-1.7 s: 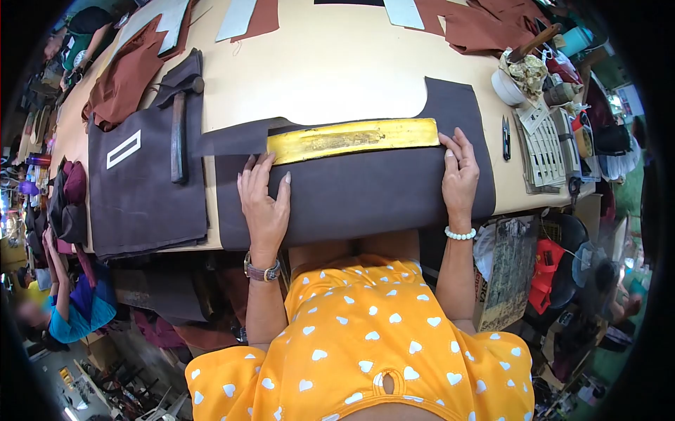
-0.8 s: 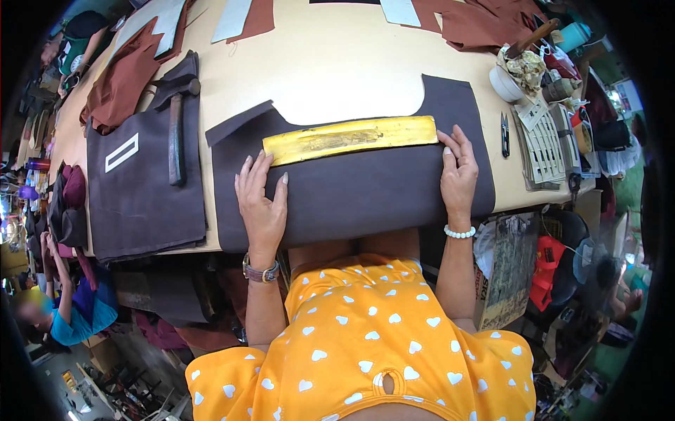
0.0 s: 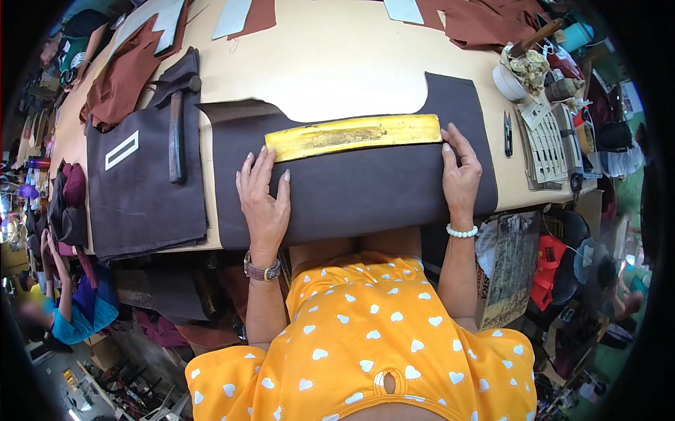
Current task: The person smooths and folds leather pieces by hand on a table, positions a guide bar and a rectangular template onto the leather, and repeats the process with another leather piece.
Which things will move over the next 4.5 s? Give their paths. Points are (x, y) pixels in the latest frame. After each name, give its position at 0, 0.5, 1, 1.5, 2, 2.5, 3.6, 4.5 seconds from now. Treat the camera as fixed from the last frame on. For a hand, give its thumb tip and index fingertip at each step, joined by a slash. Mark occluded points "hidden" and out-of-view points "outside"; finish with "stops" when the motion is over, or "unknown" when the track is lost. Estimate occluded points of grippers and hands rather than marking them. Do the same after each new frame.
long white slotted rectangular template: hidden hidden hidden (542, 127) (451, 107) (362, 173) (359, 165) (362, 162)
left hand: (284, 175)/(272, 150) (297, 173)/(297, 150) (302, 171)/(301, 146) (304, 171)/(301, 147) (299, 152)/(300, 145) (290, 156)/(290, 129) (304, 169)/(296, 131) (304, 198)/(316, 173)
right hand: (447, 146)/(449, 130) (442, 138)/(443, 137) (528, 122)/(537, 135) (541, 123)/(538, 128) (477, 152)/(480, 144) (407, 155)/(409, 131) (414, 157)/(425, 135) (299, 208)/(310, 164)

